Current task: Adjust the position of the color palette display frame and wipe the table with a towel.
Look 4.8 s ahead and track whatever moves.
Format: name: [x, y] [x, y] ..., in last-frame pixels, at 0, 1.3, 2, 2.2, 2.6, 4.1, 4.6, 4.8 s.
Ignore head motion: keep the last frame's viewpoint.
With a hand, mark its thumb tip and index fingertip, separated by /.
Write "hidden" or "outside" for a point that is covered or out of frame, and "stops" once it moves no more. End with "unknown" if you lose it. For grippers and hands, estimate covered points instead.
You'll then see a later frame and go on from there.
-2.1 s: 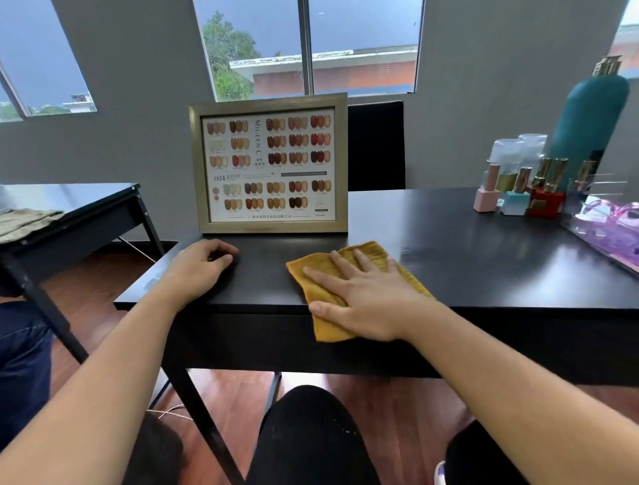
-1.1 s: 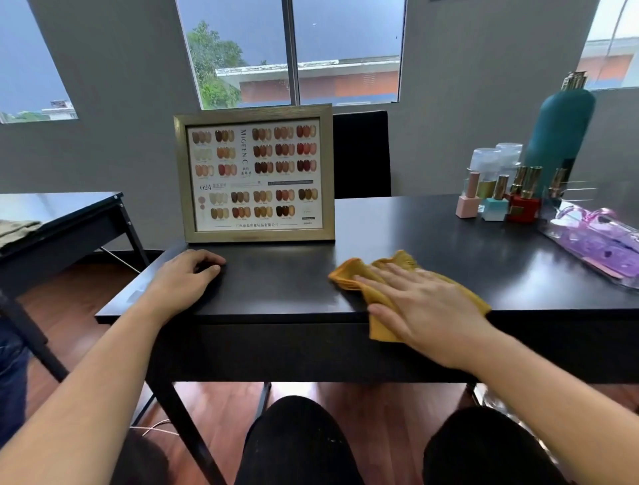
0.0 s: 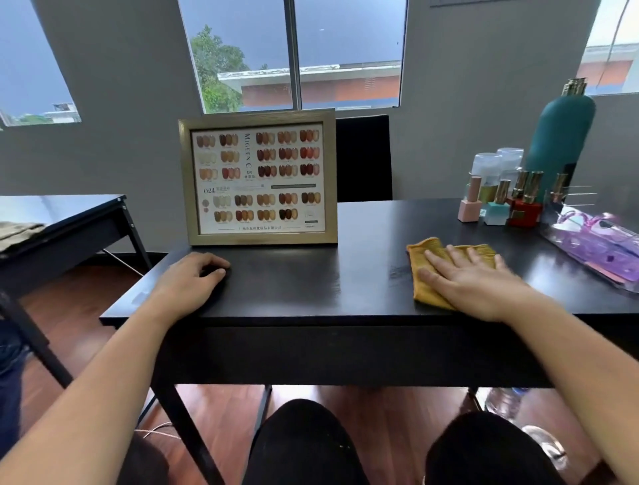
yellow towel: [454, 272] [306, 288] [225, 285] [178, 283] [253, 294] [381, 273] [384, 291] [503, 274]
left hand: [222, 267]/[232, 263] [216, 252]/[227, 245] [269, 275]/[257, 253] [206, 270]/[193, 256] [281, 288]/[288, 262] [225, 269]/[217, 254] [307, 254]/[303, 232] [336, 263]/[328, 247]
right hand: [418, 268]/[426, 248] [315, 253]/[310, 232] [380, 265]/[371, 256] [376, 264]/[370, 255] [377, 265]/[368, 255] [347, 276]/[351, 249] [361, 296]/[346, 266] [463, 276]/[462, 251]

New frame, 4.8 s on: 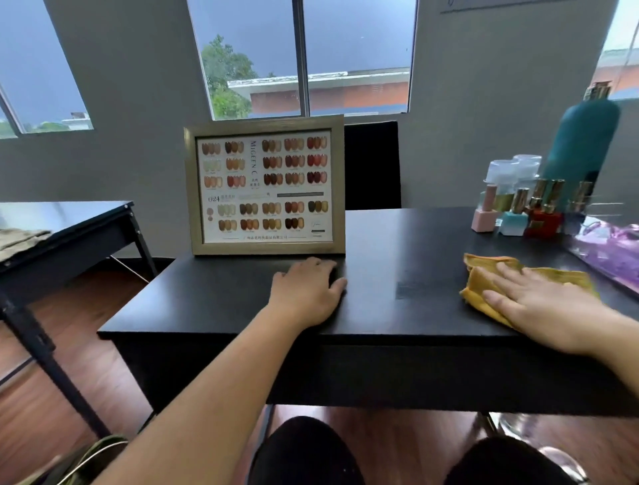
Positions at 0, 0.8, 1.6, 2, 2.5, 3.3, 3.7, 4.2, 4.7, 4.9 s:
yellow towel: [524, 290] [526, 282] [530, 264] [418, 311] [467, 283] [382, 312] [283, 301] [290, 300] [239, 276] [198, 268]
left hand: [344, 276]/[335, 258] [336, 273]/[336, 258] [336, 273]/[335, 257] [336, 273]/[336, 258] [329, 271]/[336, 258] [423, 311]/[412, 275] [323, 294]/[315, 266] [270, 283]/[235, 279] [221, 262]/[205, 256] [182, 250]/[169, 244]
right hand: [481, 292]/[478, 264] [468, 278]/[474, 253] [491, 267]/[485, 247] [378, 318]/[354, 293] [413, 284]/[418, 256] [438, 276]/[423, 262] [433, 284]/[420, 267] [311, 284]/[332, 267] [264, 270]/[270, 256] [230, 253]/[238, 236]

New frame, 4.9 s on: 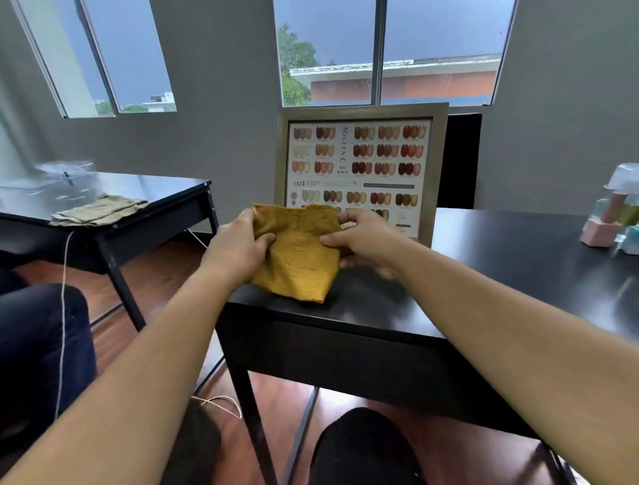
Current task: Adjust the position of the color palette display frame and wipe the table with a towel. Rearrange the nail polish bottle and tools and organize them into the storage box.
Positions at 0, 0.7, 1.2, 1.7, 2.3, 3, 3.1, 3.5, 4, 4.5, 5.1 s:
yellow towel: [296, 251] [284, 273] [289, 272] [290, 273] [285, 271] hidden hidden hidden hidden hidden hidden
left hand: [272, 231]/[259, 224] [274, 270]/[249, 240] [279, 261]/[272, 241] [278, 264]/[270, 244] [530, 219]/[512, 177] outside outside outside outside outside outside
right hand: [319, 239]/[324, 223] [311, 282]/[312, 255] [290, 287]/[304, 251] [298, 286]/[312, 249] [559, 219]/[546, 186] outside outside outside outside outside outside

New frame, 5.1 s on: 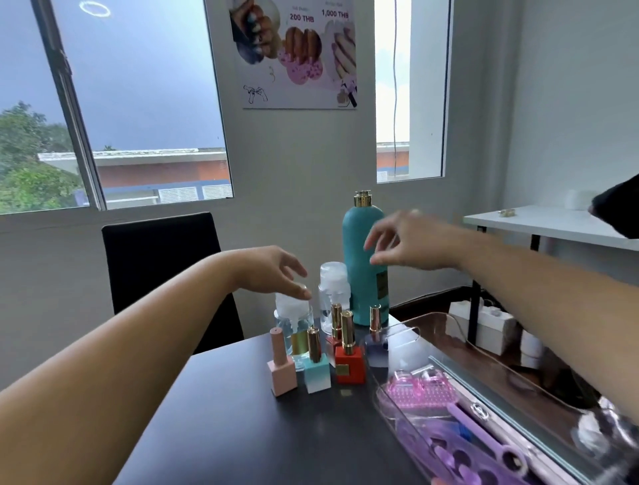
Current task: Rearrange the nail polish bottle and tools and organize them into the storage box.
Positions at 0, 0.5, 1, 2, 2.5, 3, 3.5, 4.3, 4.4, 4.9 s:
clear pump bottle with gold label: [295, 322] [299, 312] [303, 305] [298, 303] stops
navy nail polish bottle: [376, 346] [381, 336] [386, 314] stops
red nail polish bottle: [349, 360] [349, 360] [349, 360] [349, 360] [369, 331] [367, 321] stops
dusty rose ombre nail polish bottle: [335, 342] [335, 342] [335, 342] [333, 340] [339, 337] [346, 329] [351, 325] [348, 330] stops
left hand: [314, 294]/[309, 276] [309, 294]/[305, 272] [313, 286]/[304, 267] [343, 316]/[345, 304] [338, 303]/[340, 297] [344, 295]/[350, 291] [349, 288]/[356, 282] [321, 272]/[318, 262] [312, 288]/[302, 275] [283, 335]/[279, 331]
right hand: [367, 263]/[362, 250] [377, 312]/[372, 303] [387, 292]/[380, 284] [341, 322]/[344, 314] [361, 297]/[363, 293] [361, 288]/[363, 285] [363, 286]/[361, 279] [353, 284]/[351, 276] [341, 301]/[331, 296] [314, 337]/[307, 325]

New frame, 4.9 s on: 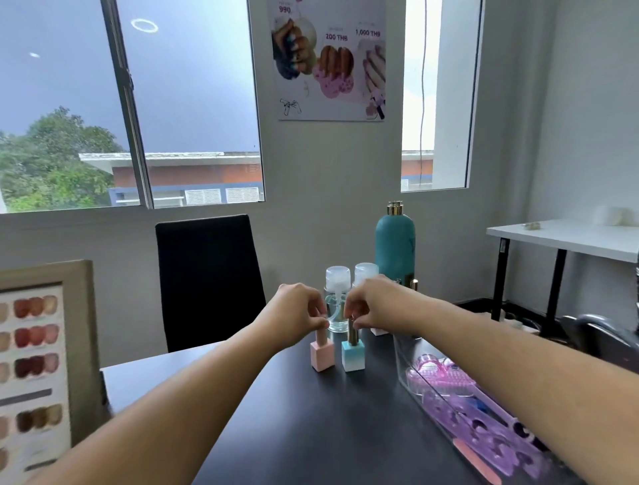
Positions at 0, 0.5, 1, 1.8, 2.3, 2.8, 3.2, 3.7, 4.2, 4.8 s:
pink nail polish bottle: [321, 351] [341, 330] [347, 327] stops
turquoise nail polish bottle: [353, 352] [360, 327] [364, 324] stops
clear plastic storage box: [479, 400] [479, 400] [479, 400] [479, 400] [479, 400] [462, 404] [401, 429] [408, 445] [409, 447] [409, 441]
pink nail brush: [442, 375] [442, 375] [442, 375] [442, 375] [442, 375] [442, 375] [442, 375] [359, 402] [351, 395] [344, 420]
white nail file: [519, 401] [519, 401] [519, 401] [519, 401] [519, 401] [519, 401] [519, 401] [519, 401] [519, 401] [462, 475]
left hand: [327, 321]/[324, 317] [340, 301]/[342, 298] [343, 304]/[350, 298] [350, 304]/[351, 286] [419, 348]/[401, 312] [416, 381]/[407, 339] [338, 410]/[337, 350] [344, 414]/[331, 344] [345, 426]/[334, 346] [341, 425]/[332, 349]
right hand: [353, 323]/[346, 314] [361, 298]/[353, 296] [363, 295]/[355, 292] [364, 291]/[356, 284] [448, 319]/[441, 298] [505, 375]/[483, 359] [389, 382]/[386, 353] [348, 405]/[348, 378] [345, 389]/[346, 359] [417, 448]/[409, 412]

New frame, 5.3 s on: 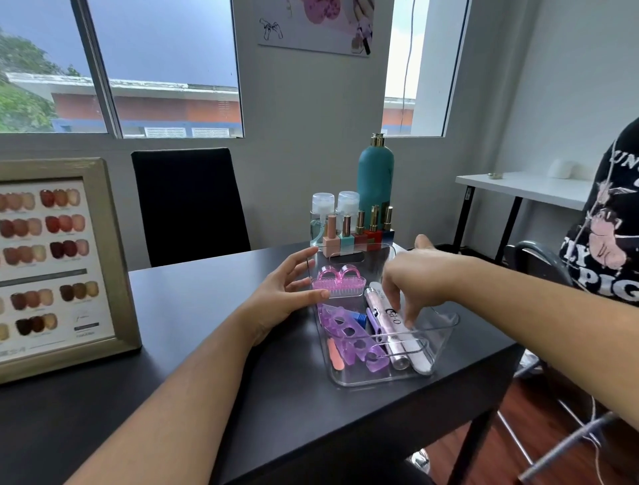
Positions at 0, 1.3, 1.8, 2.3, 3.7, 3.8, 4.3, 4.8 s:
purple magnet wand: [375, 325] [375, 325] [375, 325] [391, 330] [373, 358] [373, 358] [373, 358] [364, 335]
right hand: [399, 327]/[400, 308] [344, 315]/[345, 308] [347, 318]/[345, 308] [395, 329]/[382, 332] [346, 318]/[346, 306] [353, 321]/[353, 313] [349, 321]/[345, 311] [345, 320]/[346, 304]

